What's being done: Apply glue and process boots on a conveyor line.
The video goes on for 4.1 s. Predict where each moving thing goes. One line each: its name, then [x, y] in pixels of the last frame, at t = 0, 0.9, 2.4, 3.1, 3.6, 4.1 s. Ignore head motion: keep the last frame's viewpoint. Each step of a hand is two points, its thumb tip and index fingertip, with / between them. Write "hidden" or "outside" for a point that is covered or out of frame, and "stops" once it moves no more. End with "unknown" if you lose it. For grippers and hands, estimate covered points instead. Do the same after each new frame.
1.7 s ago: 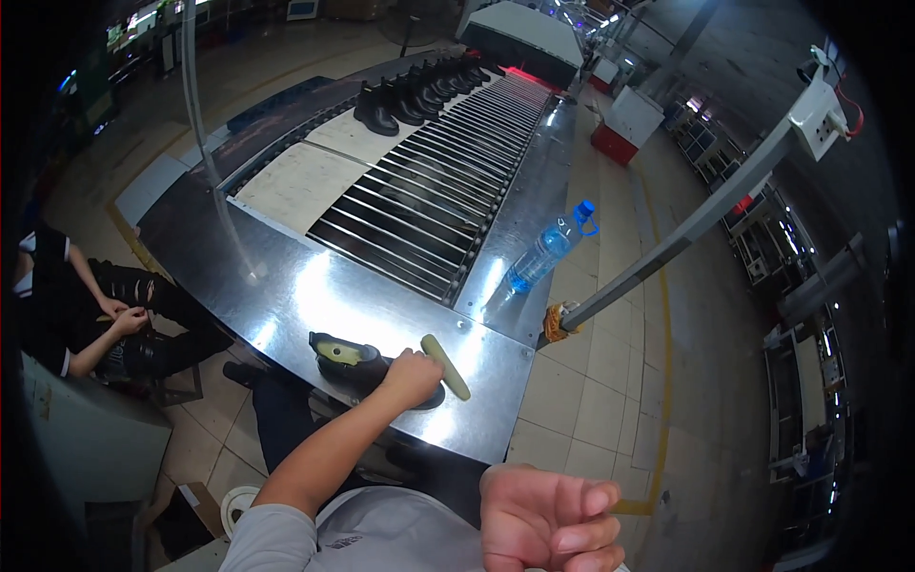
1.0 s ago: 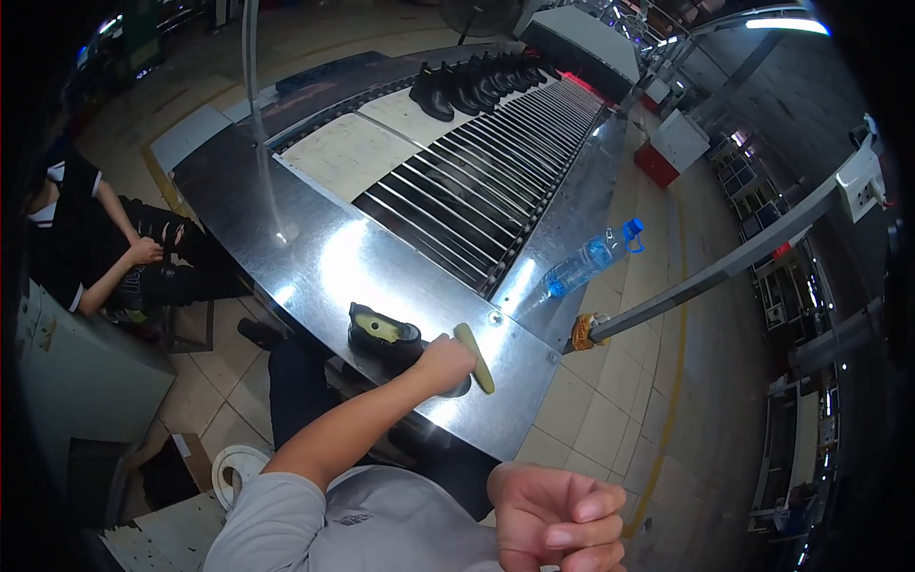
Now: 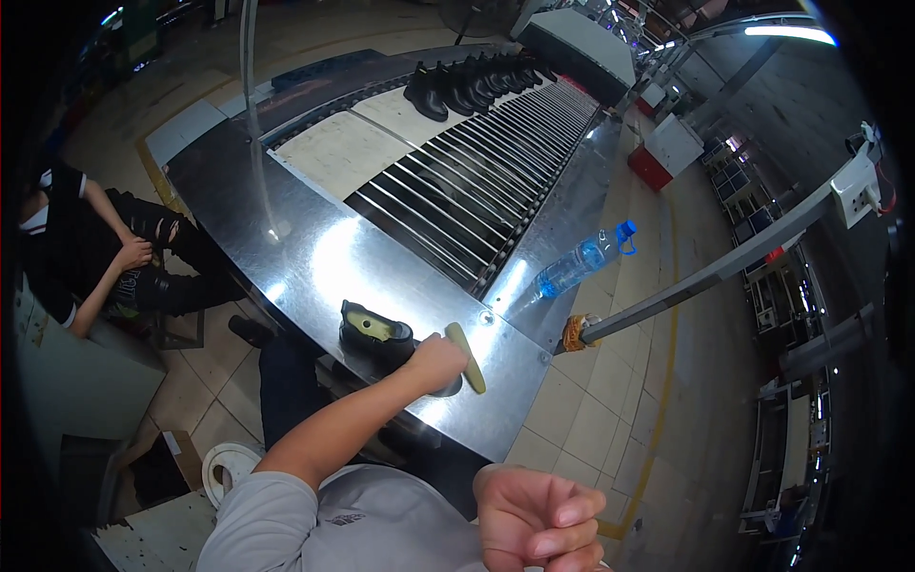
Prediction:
right hand: outside outside outside outside outside outside/[780, 559]

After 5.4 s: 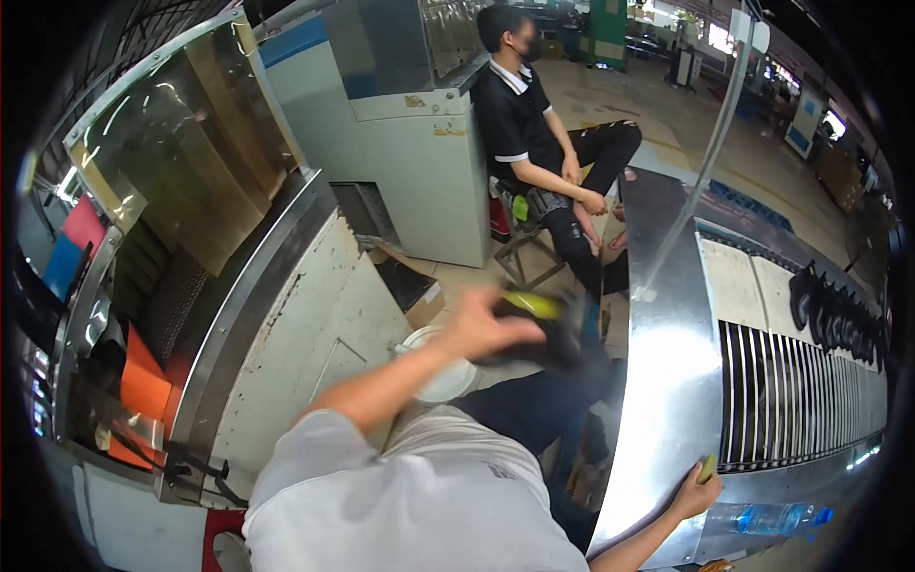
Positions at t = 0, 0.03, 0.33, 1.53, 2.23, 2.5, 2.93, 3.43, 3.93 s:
black ankle boot: [540, 332] [513, 305] [224, 218] hidden hidden hidden hidden hidden hidden
yellow-green tapered stick: [706, 470] [707, 470] [707, 477] [689, 487] [693, 478] [691, 481] [690, 474] [690, 488] [692, 494]
left hand: [550, 350]/[540, 321] [510, 313]/[498, 289] [209, 204]/[187, 209] [674, 400]/[687, 387] stops
right hand: [701, 464]/[710, 471] [701, 467]/[710, 475] [703, 472]/[711, 484] [685, 479]/[692, 490] [687, 474]/[694, 485] [684, 476]/[691, 486] [683, 474]/[692, 481] [690, 476]/[706, 483] [690, 480]/[706, 485]

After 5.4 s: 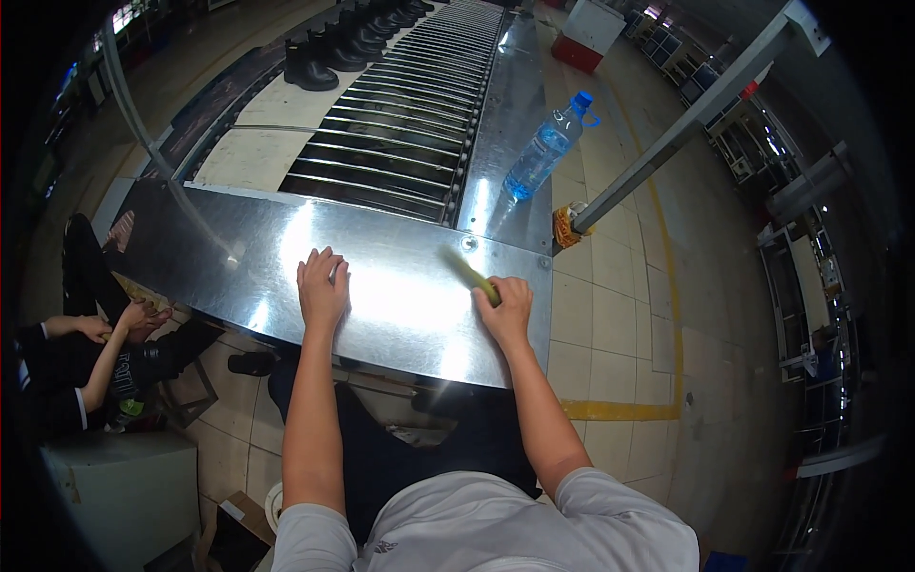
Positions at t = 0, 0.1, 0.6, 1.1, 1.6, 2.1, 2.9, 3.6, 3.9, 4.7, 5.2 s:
yellow-green tapered stick: [470, 276] [484, 270] [462, 277] [494, 273] [489, 269] [485, 266] [453, 278] [441, 299] [443, 294] [447, 320] [464, 298]
right hand: [483, 288]/[496, 283] [483, 289]/[496, 286] [481, 290]/[495, 292] [485, 289]/[500, 292] [483, 287]/[497, 291] [483, 286]/[497, 279] [464, 303]/[472, 286] [471, 297]/[471, 276] [442, 329]/[445, 288] [441, 322]/[443, 294] [460, 298]/[468, 282]

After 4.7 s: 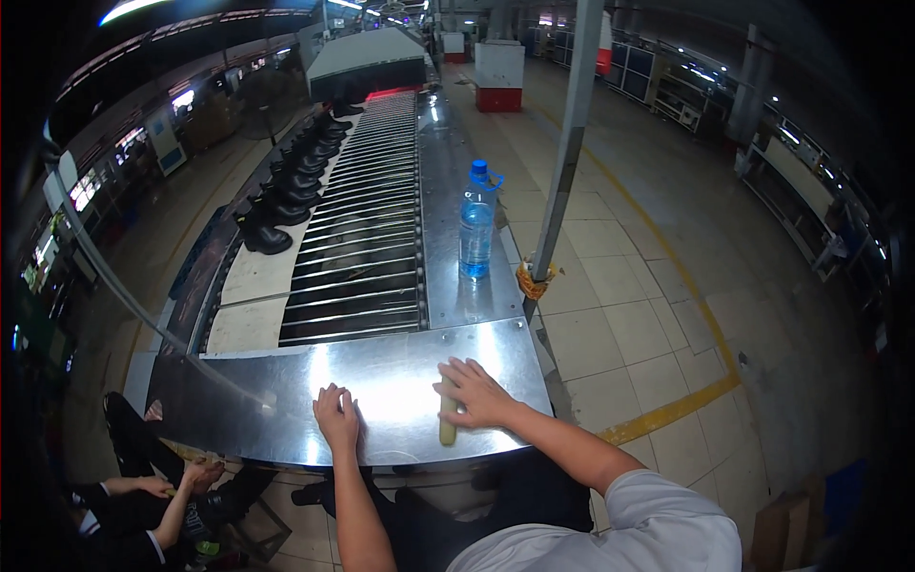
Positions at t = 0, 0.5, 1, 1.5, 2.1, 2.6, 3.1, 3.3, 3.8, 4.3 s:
yellow-green tapered stick: [449, 409] [457, 385] [453, 375] [446, 393] [456, 368] [445, 376] [450, 370] [451, 374] [450, 369] [466, 357]
right hand: [444, 413]/[438, 389] [453, 387]/[455, 371] [460, 387]/[458, 369] [445, 426]/[437, 396] [458, 386]/[456, 366] [454, 390]/[456, 368] [458, 391]/[459, 376] [472, 371]/[476, 360] [459, 390]/[462, 372] [465, 375]/[467, 357]

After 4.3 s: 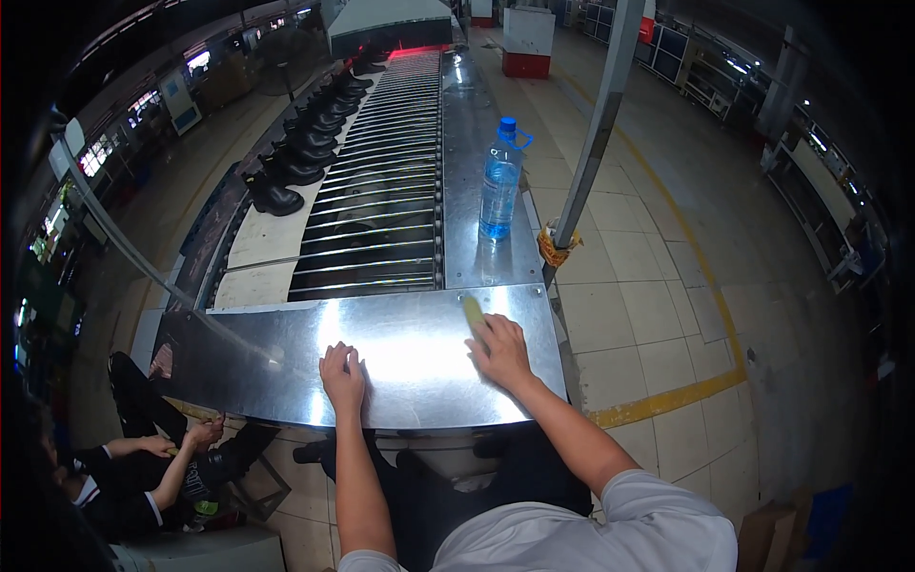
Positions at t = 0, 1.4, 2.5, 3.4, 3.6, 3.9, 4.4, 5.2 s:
yellow-green tapered stick: [478, 323] [459, 346] [455, 338] [463, 343] [463, 338] [461, 340] [459, 337] [464, 318]
right hand: [475, 341]/[479, 323] [466, 353]/[470, 332] [492, 330]/[490, 315] [487, 335]/[487, 320] [462, 356]/[466, 331] [478, 344]/[478, 325] [487, 339]/[482, 321] [473, 343]/[474, 321]

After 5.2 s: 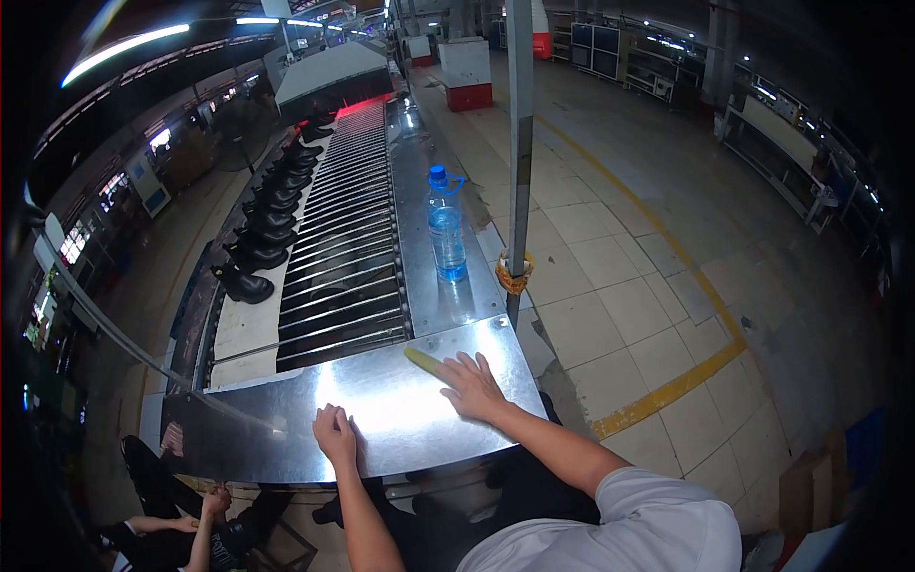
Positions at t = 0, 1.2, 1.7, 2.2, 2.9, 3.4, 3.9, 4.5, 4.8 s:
yellow-green tapered stick: [433, 366] [444, 372] [450, 376] [452, 363] [444, 380] [458, 365] [451, 372] [442, 380] [433, 382]
right hand: [446, 387]/[442, 367] [461, 371]/[464, 358] [463, 368]/[463, 355] [460, 370]/[463, 354] [460, 378]/[452, 367] [462, 378]/[457, 363] [445, 397]/[443, 384] [447, 383]/[454, 364] [441, 397]/[433, 375]

